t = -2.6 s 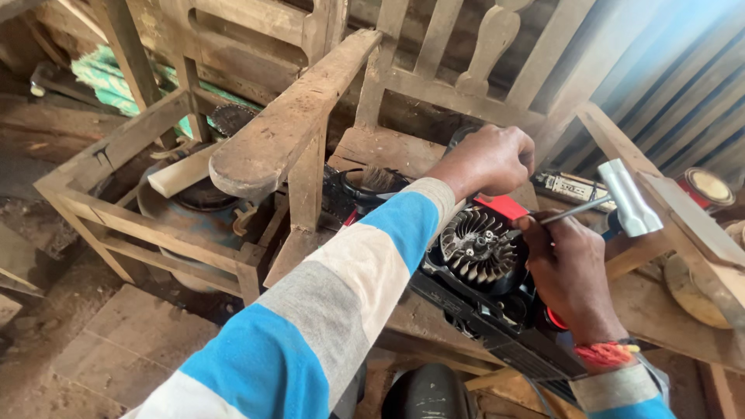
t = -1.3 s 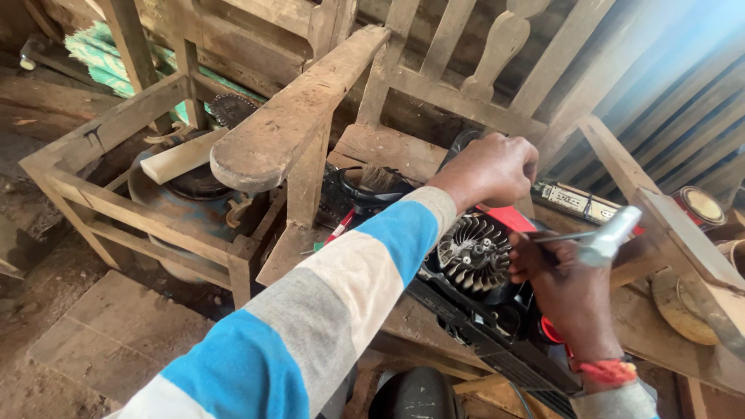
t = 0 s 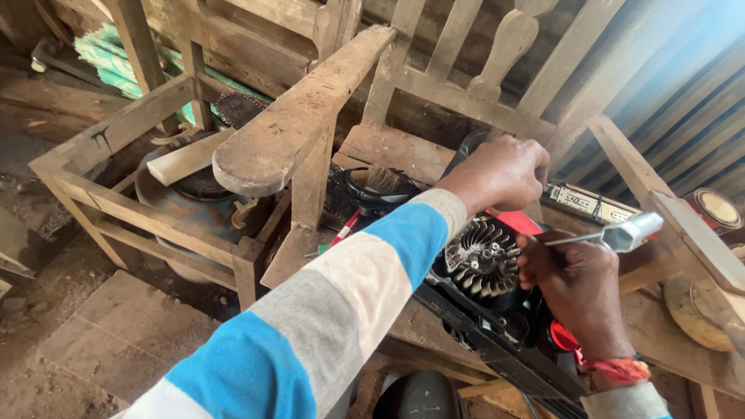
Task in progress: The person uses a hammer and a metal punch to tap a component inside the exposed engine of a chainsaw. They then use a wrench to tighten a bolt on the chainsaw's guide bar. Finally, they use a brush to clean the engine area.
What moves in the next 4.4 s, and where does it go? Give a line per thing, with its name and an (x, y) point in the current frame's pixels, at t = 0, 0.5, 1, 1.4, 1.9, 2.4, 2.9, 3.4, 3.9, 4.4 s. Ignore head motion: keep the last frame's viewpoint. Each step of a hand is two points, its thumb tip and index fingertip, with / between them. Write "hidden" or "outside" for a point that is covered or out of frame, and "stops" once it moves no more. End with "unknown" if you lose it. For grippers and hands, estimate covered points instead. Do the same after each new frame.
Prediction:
silver T-shaped socket wrench: (598, 236) (604, 234) (593, 207) (584, 201) (578, 204) (574, 210) (583, 212) (580, 219) (573, 221) (587, 221)

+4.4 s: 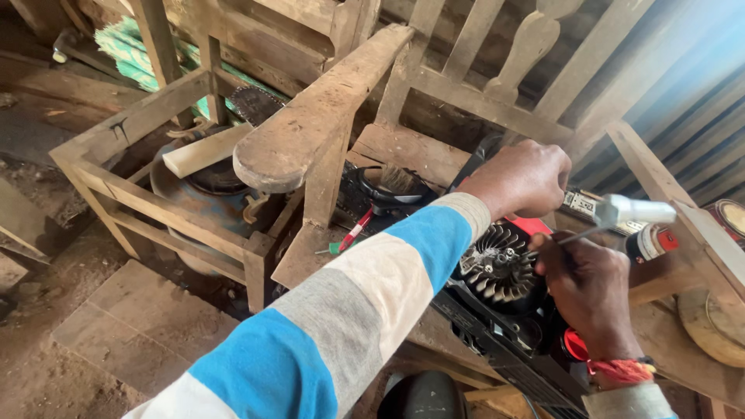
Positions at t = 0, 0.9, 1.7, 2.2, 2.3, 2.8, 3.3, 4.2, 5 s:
silver T-shaped socket wrench: (602, 225) (577, 212) (586, 217) (590, 212) (590, 213) (592, 211) (590, 239) (643, 327) (623, 308)
left hand: (551, 188)/(554, 190) (547, 187)/(552, 187) (546, 189)/(554, 186) (548, 188)/(552, 188) (548, 189)/(554, 188) (547, 187)/(553, 187) (543, 188)/(550, 189) (537, 180)/(548, 184) (529, 185)/(551, 186)
right hand: (544, 242)/(538, 237) (526, 251)/(523, 249) (532, 249)/(527, 252) (529, 247)/(530, 256) (531, 248)/(525, 247) (533, 251)/(527, 247) (526, 250)/(519, 250) (561, 256)/(552, 257) (540, 268)/(533, 275)

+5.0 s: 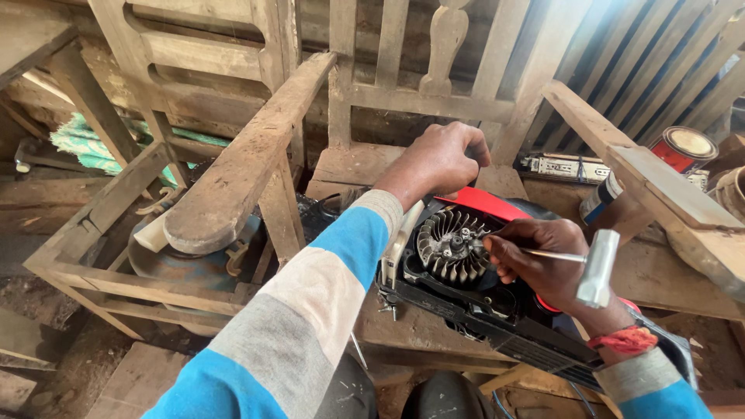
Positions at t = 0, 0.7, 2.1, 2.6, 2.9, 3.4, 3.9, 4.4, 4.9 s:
silver T-shaped socket wrench: (574, 258) (567, 264) (565, 271) (568, 270) (572, 256) (565, 238) (555, 229) (542, 229) (540, 228)
right hand: (492, 242)/(490, 250) (489, 248)/(487, 245) (482, 249)/(486, 253) (483, 260)/(482, 268) (484, 257)/(482, 262) (482, 251)/(479, 256) (470, 249)/(481, 260) (467, 251)/(470, 257) (466, 251)/(468, 257)

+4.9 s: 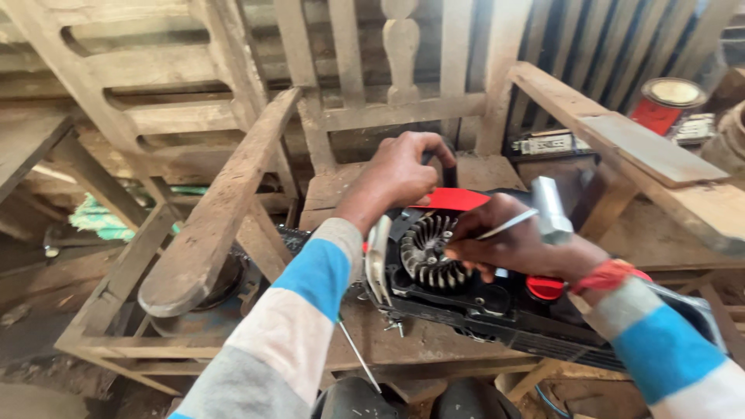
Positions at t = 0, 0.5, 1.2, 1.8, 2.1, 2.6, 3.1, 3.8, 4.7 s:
silver T-shaped socket wrench: (523, 216) (538, 223) (526, 221) (520, 226) (530, 220) (535, 221) (531, 223) (533, 235) (509, 218)
right hand: (452, 255)/(458, 260) (458, 247)/(463, 256) (450, 248)/(462, 260) (439, 250)/(458, 262) (453, 246)/(463, 256) (462, 235)/(468, 249) (453, 244)/(462, 258) (462, 232)/(456, 231) (447, 229)/(456, 245)

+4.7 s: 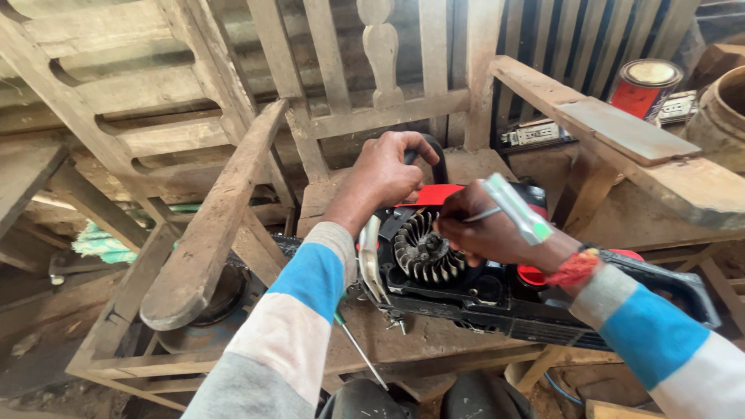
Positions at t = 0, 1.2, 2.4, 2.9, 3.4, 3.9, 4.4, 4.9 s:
silver T-shaped socket wrench: (497, 211) (491, 197) (500, 199) (577, 212) (540, 259) (523, 239) (555, 179) (568, 183)
red and black chainsaw: (442, 267) (443, 266) (441, 268) (449, 263) (446, 239) (452, 258) (450, 241) (468, 262)
left hand: (411, 178)/(431, 161) (412, 173)/(431, 162) (409, 174)/(428, 161) (413, 177)/(422, 153) (394, 233)/(379, 192) (382, 258)/(400, 231) (392, 224)/(380, 187) (487, 211)/(472, 190)
right hand: (437, 227)/(448, 242) (434, 221)/(452, 232) (450, 230)/(461, 248) (500, 183)/(483, 200) (546, 219)/(530, 238) (517, 216)/(513, 227) (477, 168)/(480, 183) (482, 169)/(474, 190)

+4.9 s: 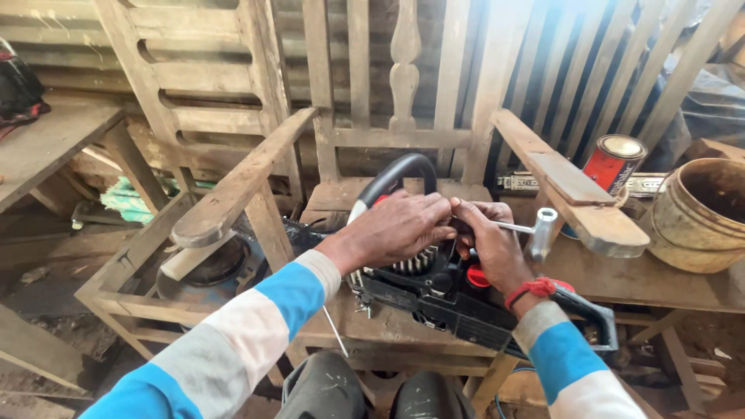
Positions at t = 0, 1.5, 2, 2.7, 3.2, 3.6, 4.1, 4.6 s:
silver T-shaped socket wrench: (524, 229) (485, 216) (517, 207) (498, 390) (452, 403) (420, 379) (415, 345) (416, 358)
red and black chainsaw: (425, 277) (419, 278) (421, 278) (412, 286) (412, 286) (406, 288) (407, 289) (425, 273)
left hand: (449, 236)/(441, 217) (400, 183)/(397, 177) (395, 183)/(397, 168) (415, 384)/(424, 369) (381, 377)/(391, 344) (371, 359)/(374, 310) (363, 355)/(340, 297) (380, 317)/(352, 305)
right hand: (456, 203)/(446, 219) (433, 240)/(462, 256) (447, 229)/(477, 249) (437, 377)/(440, 366) (436, 412)/(440, 384) (414, 392)/(417, 362) (417, 361)/(416, 332) (408, 367)/(407, 335)

